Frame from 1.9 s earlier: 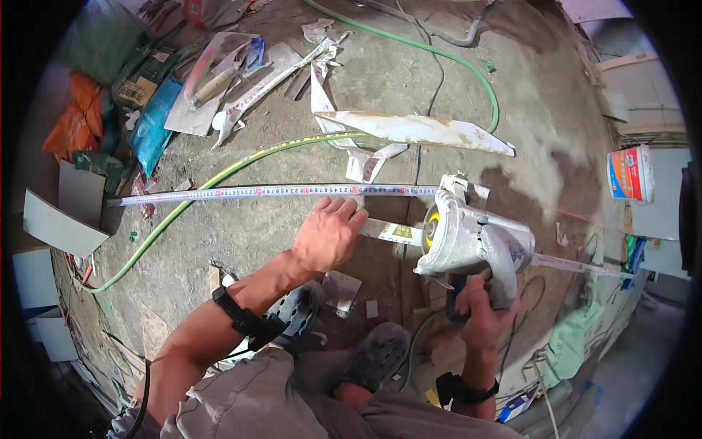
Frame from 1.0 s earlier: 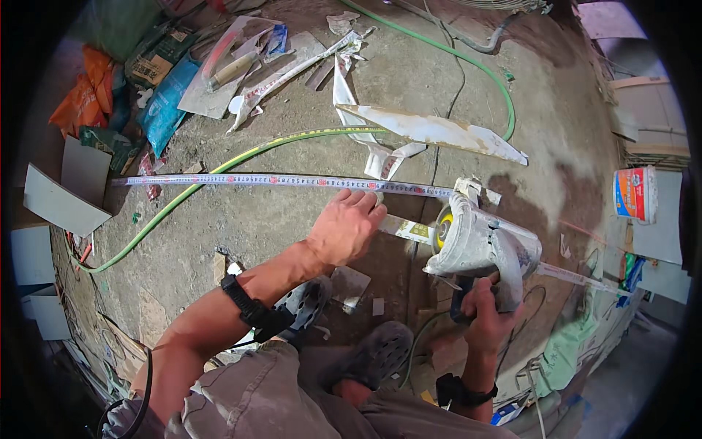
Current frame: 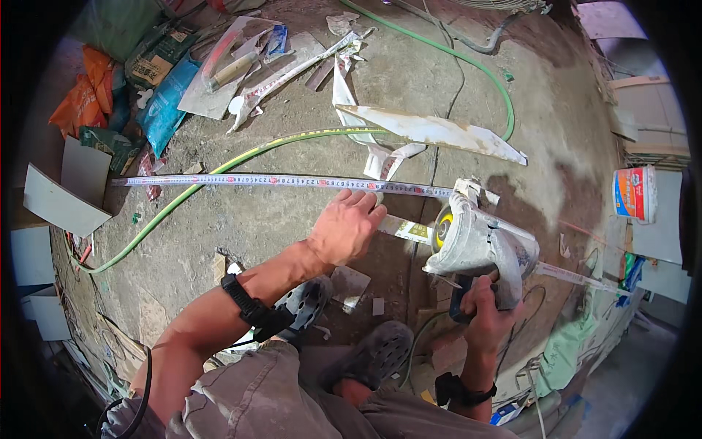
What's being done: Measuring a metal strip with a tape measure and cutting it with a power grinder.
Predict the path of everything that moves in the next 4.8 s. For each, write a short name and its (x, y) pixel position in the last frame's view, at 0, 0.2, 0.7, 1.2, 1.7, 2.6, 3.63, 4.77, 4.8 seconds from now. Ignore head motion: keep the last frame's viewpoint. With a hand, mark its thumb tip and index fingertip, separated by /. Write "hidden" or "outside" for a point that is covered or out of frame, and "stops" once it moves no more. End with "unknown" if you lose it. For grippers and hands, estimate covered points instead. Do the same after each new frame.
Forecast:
short metal strip piece: (393, 225) (393, 225) (393, 226) (393, 227) (394, 227) (391, 221) (385, 212) stops
left hand: (366, 230)/(377, 212) (367, 229)/(378, 211) (368, 230)/(377, 215) (367, 233)/(379, 214) (371, 232)/(378, 217) (368, 225)/(378, 210) (362, 217)/(373, 198) (375, 228)/(367, 205) (382, 232)/(373, 210)
right hand: (482, 280)/(486, 281) (483, 279)/(487, 280) (482, 275)/(486, 277) (483, 269)/(488, 269) (485, 263)/(488, 264) (482, 268)/(485, 271) (473, 273)/(476, 276) (500, 279)/(502, 269) (508, 280)/(509, 270)

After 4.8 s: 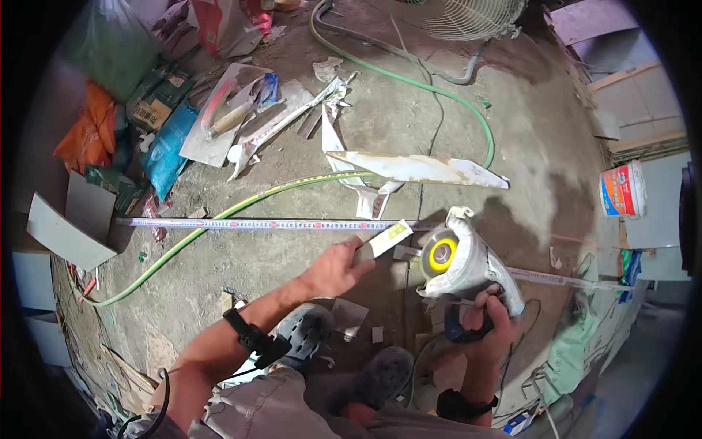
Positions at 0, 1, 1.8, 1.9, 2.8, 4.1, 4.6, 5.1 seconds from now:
angle grinder with white wrapped guard: (467, 270) (480, 269) (481, 268) (481, 268) (489, 274) (479, 274) (478, 275) (466, 274)
short metal strip piece: (375, 246) (400, 265) (400, 267) (401, 268) (391, 262) (396, 263) stops
left hand: (373, 267)/(363, 247) (398, 288)/(391, 271) (397, 289)/(391, 270) (397, 290)/(392, 271) (384, 275)/(382, 260) (392, 281)/(389, 266) (395, 281)/(389, 259) (396, 280)/(388, 260)
right hand: (490, 298)/(491, 289) (513, 298)/(509, 297) (513, 299)/(511, 295) (512, 299)/(511, 295) (518, 307)/(515, 303) (509, 305)/(508, 300) (510, 307)/(508, 301) (497, 303)/(496, 297)

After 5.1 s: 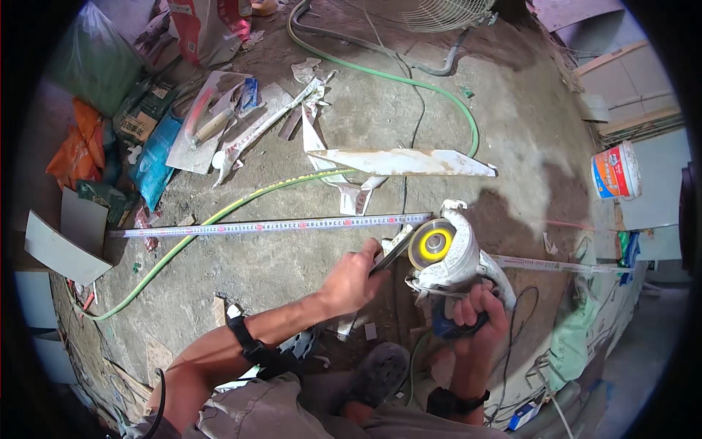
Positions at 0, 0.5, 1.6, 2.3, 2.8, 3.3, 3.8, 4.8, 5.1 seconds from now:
angle grinder with white wrapped guard: (454, 264) (453, 265) (455, 266) (458, 268) (458, 268) (455, 268) (453, 269) (550, 393) (554, 434)
short metal strip piece: (384, 255) (388, 255) (380, 268) (375, 247) (384, 250) (387, 254) (384, 257) (360, 266) (367, 241)
left hand: (384, 275)/(375, 255) (388, 277)/(379, 258) (379, 285)/(376, 271) (367, 262)/(364, 236) (376, 265)/(372, 239) (376, 266)/(374, 240) (371, 267)/(368, 245) (377, 215)/(395, 247) (384, 187)/(400, 218)
right hand: (488, 292)/(487, 286) (487, 291)/(485, 288) (490, 292)/(488, 287) (478, 307)/(481, 283) (470, 303)/(475, 283) (468, 303)/(474, 283) (469, 304)/(472, 285) (569, 420)/(565, 412) outside

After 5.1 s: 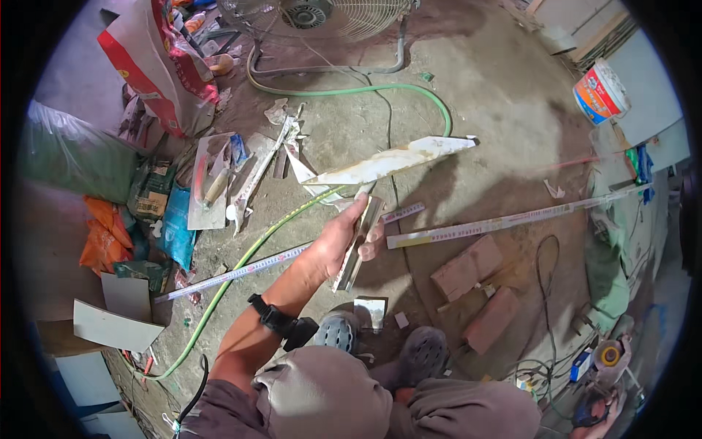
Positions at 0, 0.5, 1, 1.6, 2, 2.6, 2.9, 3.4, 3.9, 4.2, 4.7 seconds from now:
angle grinder with white wrapped guard: (603, 373) (535, 332) (498, 325) (496, 326) (492, 326) (492, 326) (492, 326) (492, 326) hidden hidden hidden
short metal strip piece: (358, 244) (321, 247) (315, 254) (332, 255) (349, 260) (384, 216) (413, 176) (207, 413) hidden hidden hidden
long metal strip: (534, 216) (534, 216) (534, 216) (534, 216) (534, 216) (562, 203) (673, 143) hidden hidden hidden hidden
left hand: (358, 196)/(378, 217) (315, 193)/(338, 202) (311, 204)/(331, 212) (336, 210)/(349, 224) (375, 234)/(374, 237) (381, 251)/(378, 237) (432, 232)/(410, 217) unknown
right hand: (613, 398)/(614, 385) (554, 350)/(553, 341) (505, 336)/(509, 330) (498, 341)/(504, 337) (526, 342)/(525, 337) (553, 305)/(554, 302) (614, 235)/(601, 239) unknown

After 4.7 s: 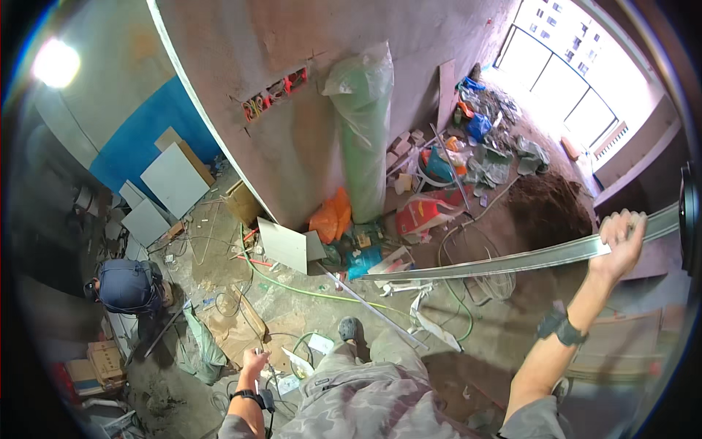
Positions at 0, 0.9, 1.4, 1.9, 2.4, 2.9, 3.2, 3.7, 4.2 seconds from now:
short metal strip piece: (263, 360) (296, 379) (324, 393) (285, 354) (267, 324) (260, 331) (258, 335) (274, 323) (299, 304)
long metal strip: (570, 252) (460, 10) (386, 7) (390, 55) stops
left hand: (270, 352)/(268, 355) (292, 365)/(298, 371) (283, 401)/(296, 388) (228, 383)/(235, 351) (242, 349)/(241, 331) (242, 347)/(244, 320) (235, 352)/(237, 326) (260, 332)/(246, 318) (293, 316)/(289, 308)
right hand: (644, 212)/(634, 232) (416, 104)/(421, 106) (377, 103)/(376, 102) (355, 128)/(356, 129) (291, 324)/(262, 316) (277, 337)/(251, 333) (286, 346)/(252, 335) (313, 310)/(303, 307) (313, 305)/(304, 300)

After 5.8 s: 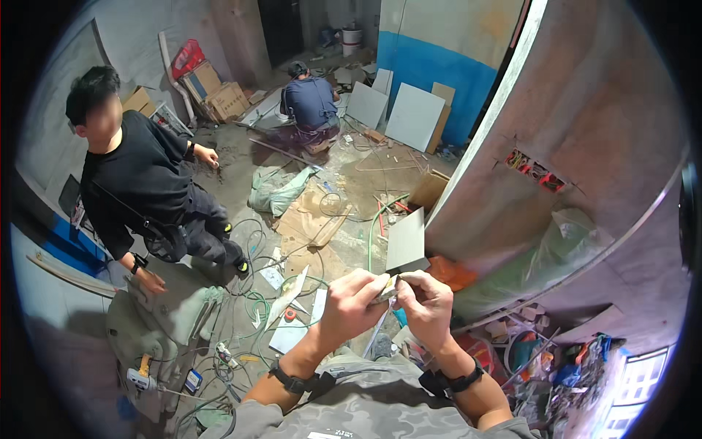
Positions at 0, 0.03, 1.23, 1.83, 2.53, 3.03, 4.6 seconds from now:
short metal strip piece: (387, 290) (388, 290) (338, 283) (336, 279) (339, 282) (369, 238) (412, 238)
left hand: (386, 295)/(389, 277) (385, 295)/(389, 277) (329, 253)/(337, 252) (329, 256)/(329, 254) (337, 262)/(339, 253) (360, 276)/(359, 268) (407, 251)/(410, 259)
right hand: (401, 283)/(398, 281) (400, 284)/(398, 281) (433, 277)/(431, 279) (367, 328)/(370, 325) (364, 330)/(367, 328) (385, 310)/(386, 308) (448, 344)/(446, 347)

